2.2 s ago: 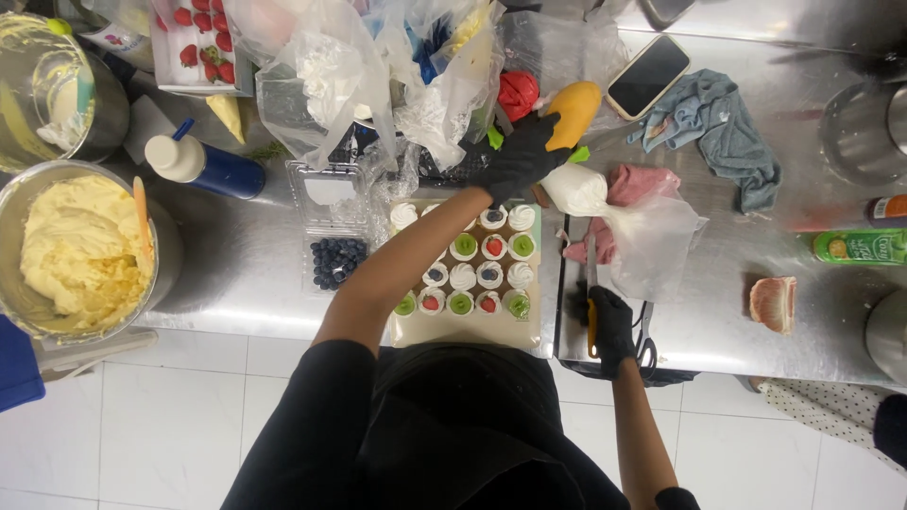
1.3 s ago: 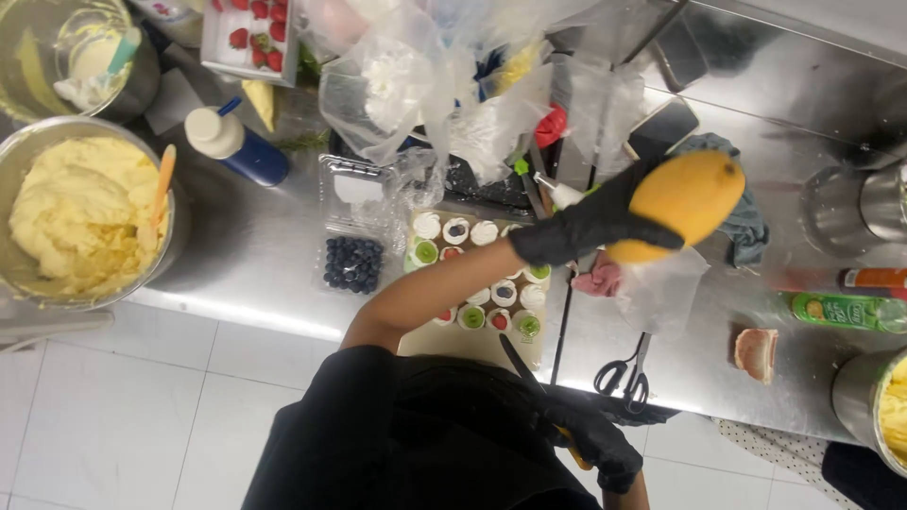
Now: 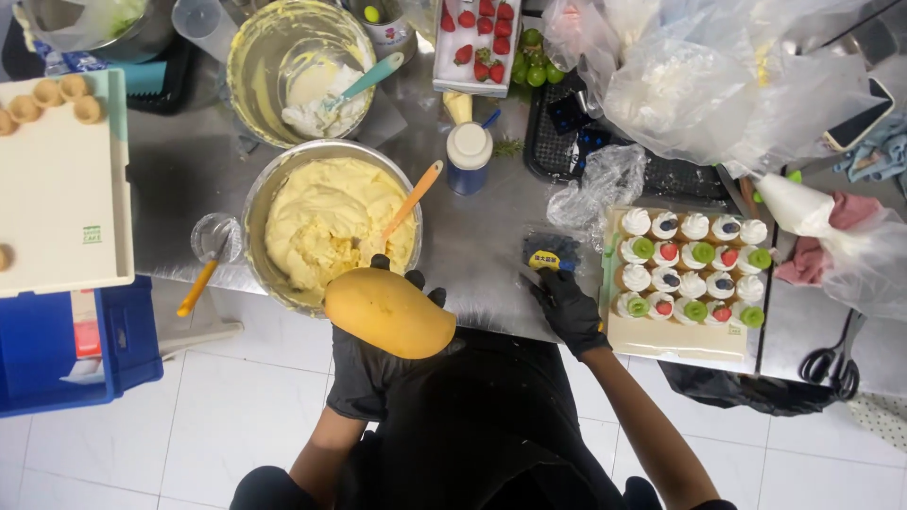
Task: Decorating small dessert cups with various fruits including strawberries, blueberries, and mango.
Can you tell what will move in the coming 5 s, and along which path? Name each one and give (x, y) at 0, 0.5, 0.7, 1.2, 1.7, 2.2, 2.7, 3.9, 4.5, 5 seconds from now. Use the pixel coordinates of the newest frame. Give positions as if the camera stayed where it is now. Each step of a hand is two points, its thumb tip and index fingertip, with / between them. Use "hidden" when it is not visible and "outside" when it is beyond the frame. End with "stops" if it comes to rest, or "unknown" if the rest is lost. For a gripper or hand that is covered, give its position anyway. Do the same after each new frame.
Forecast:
yellow mango: (390, 313) (403, 314) (405, 311) (435, 270) (442, 279) (489, 220) (513, 243) (480, 244) (478, 275) (503, 259)
yellow-handled knife: (556, 300) (455, 254) (460, 250) (573, 194) (564, 128) (557, 293) (539, 299) (541, 288) (552, 293) (558, 298)
clear plastic box of blueberries: (550, 256) (452, 219) (450, 206) (455, 197) stops
crumpled clear plastic wrap: (597, 190) (597, 190) (597, 190) (597, 176) (547, 116) (554, 132) stops
left hand: (335, 298)/(381, 265) (352, 272)/(404, 244) (359, 264)/(414, 236) (387, 250)/(450, 222) (403, 286)/(429, 273) (452, 193)/(497, 189) (477, 217)/(521, 217) (469, 254)/(503, 227) (473, 284)/(493, 252) (480, 267)/(499, 233)
right hand: (534, 292)/(541, 271) (443, 264)/(445, 235) (444, 252)/(445, 225) (570, 198)/(610, 164) (557, 142)/(570, 99) (557, 280)/(557, 234) (541, 315)/(578, 247) (533, 300)/(549, 252) (563, 286)/(531, 260) (554, 313)/(580, 261)

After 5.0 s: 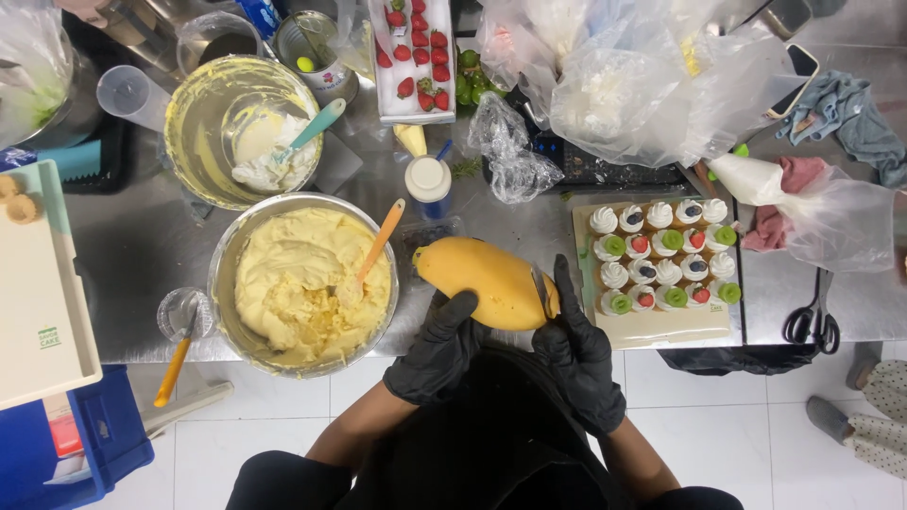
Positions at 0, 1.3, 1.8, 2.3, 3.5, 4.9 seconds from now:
yellow mango: (486, 282) (479, 291) (487, 283) (489, 293) (490, 335) (502, 351)
yellow-handled knife: (547, 309) (522, 341) (509, 349) (519, 352) (541, 337) (531, 289)
left hand: (466, 295)/(477, 255) (446, 285)/(469, 239) (449, 240)/(490, 236) (459, 251)/(500, 249) (477, 290)/(517, 267) (494, 345)/(519, 288)
right hand: (546, 325)/(560, 268) (533, 362)/(543, 294) (514, 371)/(527, 295) (527, 373)/(539, 293) (545, 361)/(548, 284) (546, 319)/(533, 264)

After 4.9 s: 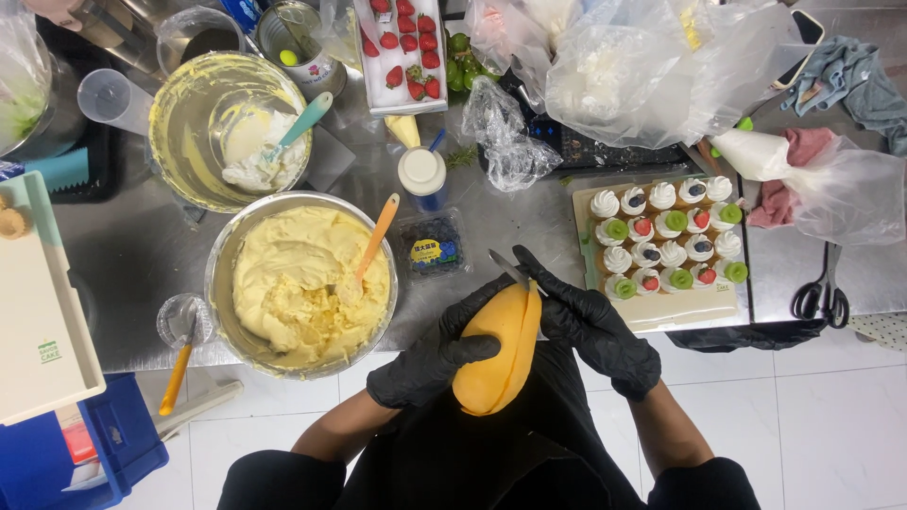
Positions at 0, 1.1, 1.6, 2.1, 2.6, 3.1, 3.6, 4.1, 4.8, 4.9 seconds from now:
yellow mango: (499, 348) (467, 337) (470, 299) (486, 259) (501, 266) (499, 282) (498, 297) (497, 304) (491, 317) (496, 322)
yellow-handled knife: (527, 283) (527, 302) (522, 309) (521, 343) (522, 334) (514, 344) (525, 352) (524, 343) (534, 331) (532, 329)
curled strip of mango peel: hidden (486, 333) (513, 229) stops
left hand: (490, 344)/(514, 283) (457, 292)/(497, 298) (446, 265)/(482, 259) (441, 227)/(489, 218) (457, 238)/(502, 228) (457, 237)/(509, 235) (466, 248)/(519, 256) (477, 257)/(522, 262) (468, 264)/(513, 250) (465, 268)/(512, 252)
right hand: (543, 313)/(528, 257) (520, 293)/(503, 263) (517, 284)/(509, 306) (532, 368)/(528, 313) (539, 353)/(543, 306) (552, 371)/(540, 322) (554, 377)/(547, 324) (554, 371)/(544, 334) (550, 361)/(545, 306) (551, 360)/(546, 306)

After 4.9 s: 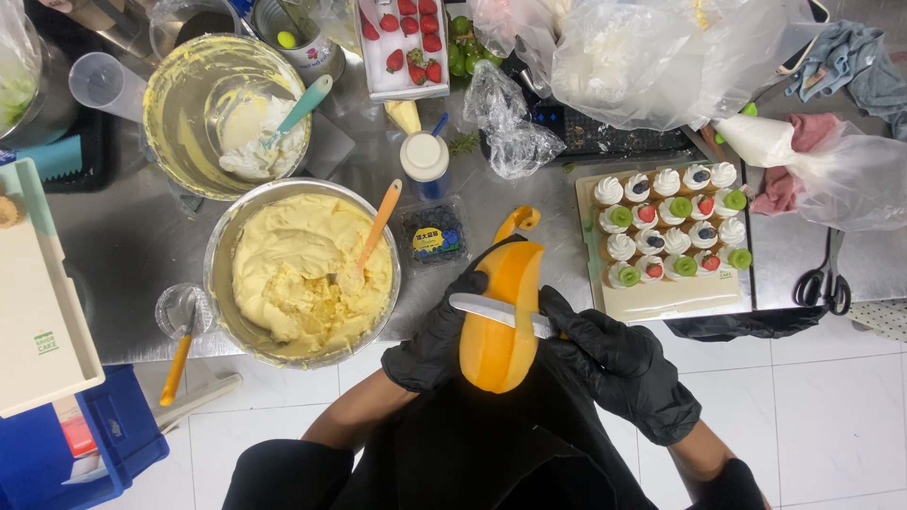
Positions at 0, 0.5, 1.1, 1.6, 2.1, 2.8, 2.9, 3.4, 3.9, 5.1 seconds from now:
yellow mango: (500, 316) (498, 323) (491, 293) (434, 257) (475, 246) (500, 252) (503, 255) (506, 258) (493, 256) (496, 289)
yellow-handled knife: (536, 323) (531, 306) (525, 293) (500, 235) (509, 332) (525, 322) (525, 322) (509, 316) (525, 313) (525, 329)
strip of mango peel: hidden hidden (513, 298) (495, 252) (491, 242) (480, 214) stops
left hand: (469, 261)/(515, 245) (465, 290)/(513, 257) (454, 261)/(492, 237) (392, 227)/(428, 210) (439, 210)/(485, 208) (468, 211)/(522, 218) (472, 216)/(522, 223) (473, 222)/(519, 225) (462, 223)/(509, 223) (491, 258)/(515, 228)
right hand: (555, 354)/(550, 300) (552, 337)/(549, 284) (518, 326)/(528, 273) (497, 247)/(510, 231) (522, 353)/(521, 298) (545, 335)/(550, 290) (542, 335)/(548, 290) (523, 337)/(536, 289) (533, 335)/(546, 286) (549, 358)/(548, 321)

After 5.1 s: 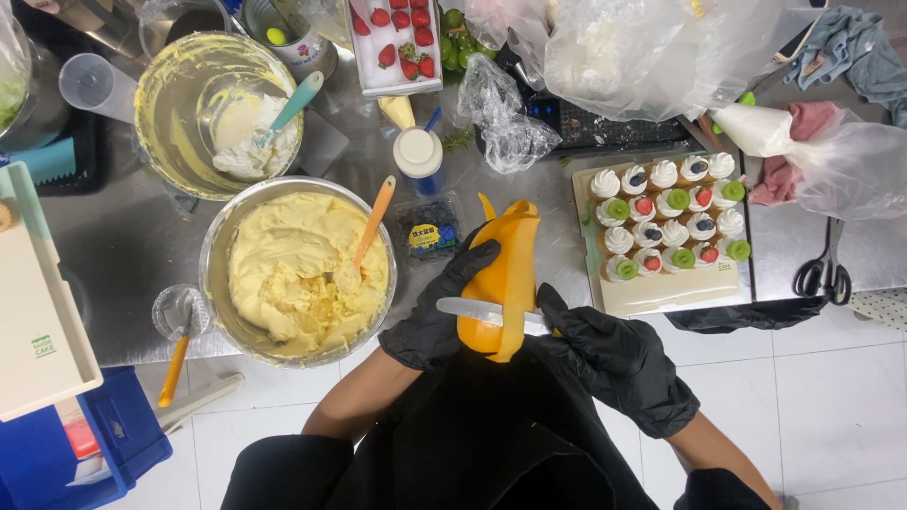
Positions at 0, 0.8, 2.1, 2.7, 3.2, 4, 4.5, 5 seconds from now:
yellow mango: (497, 283) (510, 309) (507, 284) (464, 250) (493, 248) (503, 270) (495, 282) (504, 293)
yellow-handled knife: (527, 323) (538, 290) (544, 244) (520, 249) (511, 306) (517, 313) (528, 310) (528, 296)
left hand: (492, 252)/(516, 222) (498, 274)/(522, 246) (490, 256)/(506, 218) (434, 222)/(464, 215) (458, 215)/(507, 220) (478, 229)/(513, 224) (486, 245)/(518, 216) (490, 264)/(520, 229)
right hand: (552, 352)/(550, 314) (559, 324)/(558, 282) (540, 281)/(541, 263) (535, 276)/(531, 241) (529, 326)/(536, 278) (551, 346)/(543, 306) (554, 341)/(546, 292) (562, 329)/(556, 299)

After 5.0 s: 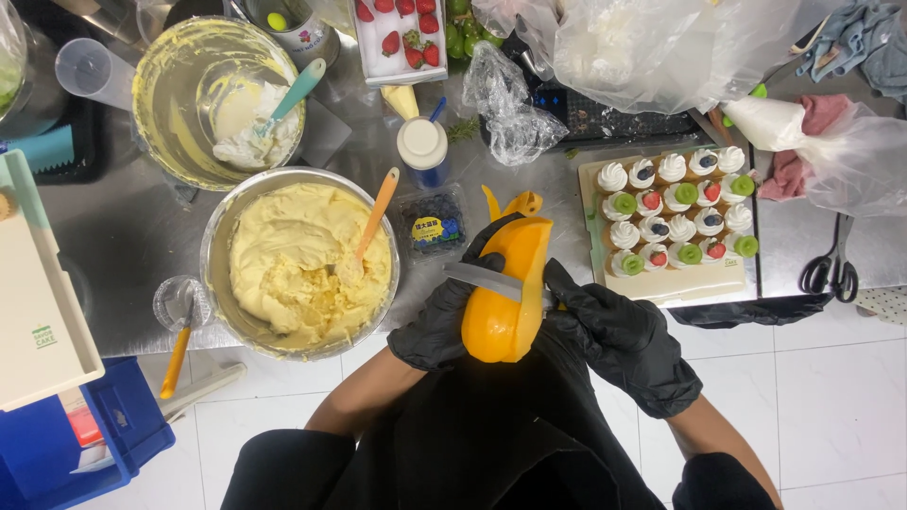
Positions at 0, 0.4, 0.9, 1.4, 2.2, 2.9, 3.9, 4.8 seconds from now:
yellow mango: (506, 290) (501, 303) (510, 313) (504, 308) (485, 293) (444, 289) (483, 262) (496, 289)
yellow-handled knife: (530, 293) (539, 280) (542, 256) (546, 237) (541, 226) (528, 216) (522, 342) (516, 331)
left hand: (492, 261)/(522, 226) (489, 271)/(522, 235) (500, 280)/(527, 247) (502, 283)/(529, 253) (464, 258)/(493, 236) (403, 247)/(460, 240) (463, 225)/(485, 202) (483, 248)/(500, 222)
right hand: (564, 327)/(558, 297) (564, 309)/(560, 258) (563, 284)/(567, 239) (566, 268)/(567, 229) (527, 264)/(525, 249) (517, 233)/(520, 214) (548, 365)/(541, 307) (543, 354)/(537, 295)

